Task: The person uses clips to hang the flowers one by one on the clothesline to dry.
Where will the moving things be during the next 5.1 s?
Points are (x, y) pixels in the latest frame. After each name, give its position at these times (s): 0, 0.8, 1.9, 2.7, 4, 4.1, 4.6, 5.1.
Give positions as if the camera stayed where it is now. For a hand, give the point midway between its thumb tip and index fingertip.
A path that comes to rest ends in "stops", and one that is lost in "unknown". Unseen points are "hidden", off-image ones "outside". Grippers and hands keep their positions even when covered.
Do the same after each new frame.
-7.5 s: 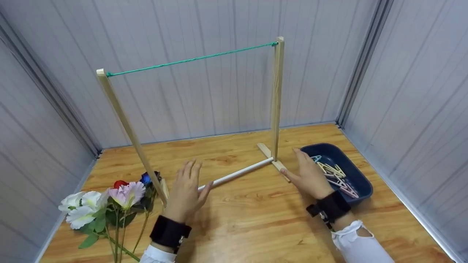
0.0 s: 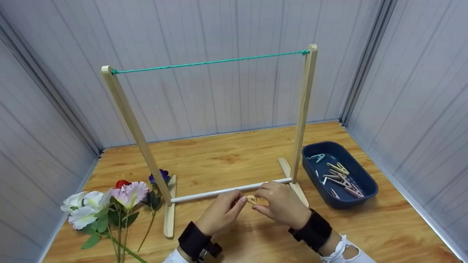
pink flower: (129, 197) (129, 197) (129, 197) (129, 197) (134, 192) (135, 191) (141, 188) (147, 203)
yellow clothespin: (251, 199) (247, 196) (255, 188) (256, 189) (256, 190) (256, 190) (257, 188) (253, 171)
left hand: (245, 201) (239, 196) (214, 194) (152, 208) (131, 219) (135, 213) (140, 195) (137, 181)
right hand: (252, 201) (249, 196) (258, 192) (259, 193) (260, 192) (260, 192) (260, 191) (259, 175)

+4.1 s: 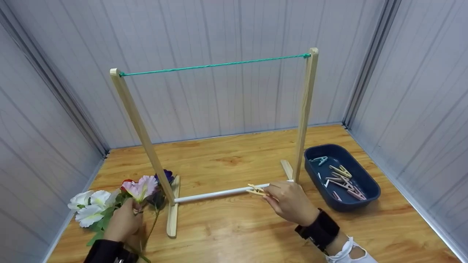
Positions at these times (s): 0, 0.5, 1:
pink flower: (140, 190) (145, 187) (151, 201)
yellow clothespin: (258, 191) (258, 189) (255, 172)
left hand: (139, 212) (144, 194) (142, 181)
right hand: (262, 193) (262, 192) (261, 176)

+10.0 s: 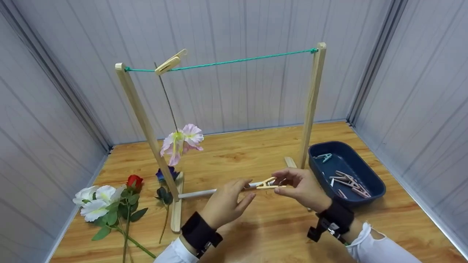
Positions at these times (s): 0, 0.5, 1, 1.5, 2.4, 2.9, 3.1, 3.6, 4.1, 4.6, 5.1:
blue rose: (165, 190) (165, 190) (165, 190) (165, 190) (165, 190) (166, 189) (166, 189) (164, 190) (163, 190) (145, 185) (163, 194)
yellow clothespin: (267, 183) (261, 188) (261, 192) (261, 191) (265, 191) (266, 192) (266, 192) (266, 192) (267, 193) (266, 191) (266, 183)
left hand: (252, 186) (255, 189) (254, 193) (237, 192) (181, 205) (165, 209) (163, 211) (163, 212) (162, 211) (163, 201) (161, 181)
right hand: (271, 182) (263, 184) (260, 193) (265, 194) (269, 196) (271, 198) (271, 198) (272, 198) (273, 199) (271, 197) (273, 189)

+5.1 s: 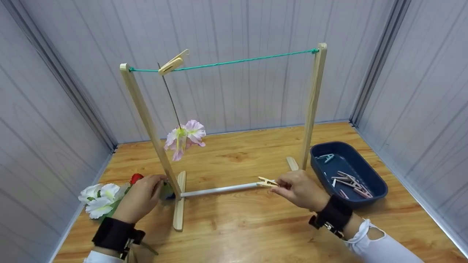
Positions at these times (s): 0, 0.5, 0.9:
blue rose: (165, 191) (176, 192) (195, 187)
yellow clothespin: (267, 183) (264, 163) (262, 142)
left hand: (164, 180) (167, 170) (188, 151)
right hand: (274, 188) (271, 169) (268, 147)

